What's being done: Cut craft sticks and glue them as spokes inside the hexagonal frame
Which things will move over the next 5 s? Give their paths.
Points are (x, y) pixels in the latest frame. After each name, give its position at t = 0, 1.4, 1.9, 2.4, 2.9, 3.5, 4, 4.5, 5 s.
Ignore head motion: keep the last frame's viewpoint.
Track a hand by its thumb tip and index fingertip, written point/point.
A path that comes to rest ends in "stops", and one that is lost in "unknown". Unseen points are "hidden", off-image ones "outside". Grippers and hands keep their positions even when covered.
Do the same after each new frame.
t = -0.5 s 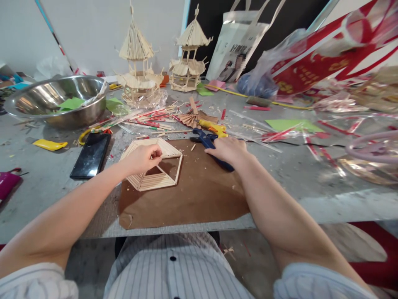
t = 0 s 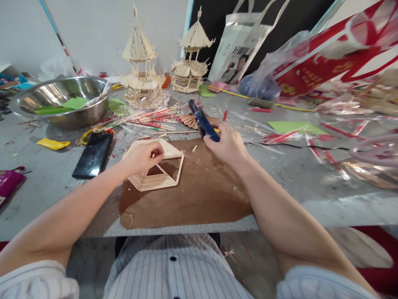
blue cutting pliers: (205, 123) (232, 122) (184, 146) (182, 149) stops
short wooden stick piece: (154, 154) (169, 152) (166, 146) (164, 149) stops
left hand: (162, 157)/(161, 156) (173, 158)/(170, 160) (165, 153)/(169, 151) (165, 153)/(164, 159) (164, 154)/(165, 159) (166, 154)/(165, 161) (166, 154)/(163, 162) (166, 153)/(167, 160) (167, 152)/(162, 162)
right hand: (205, 138)/(208, 129) (200, 148)/(196, 137) (191, 161)/(187, 140) (192, 163)/(185, 143) (191, 163)/(184, 144) (193, 164)/(183, 146) (192, 165)/(184, 148) (190, 164)/(185, 150) (190, 162)/(185, 149)

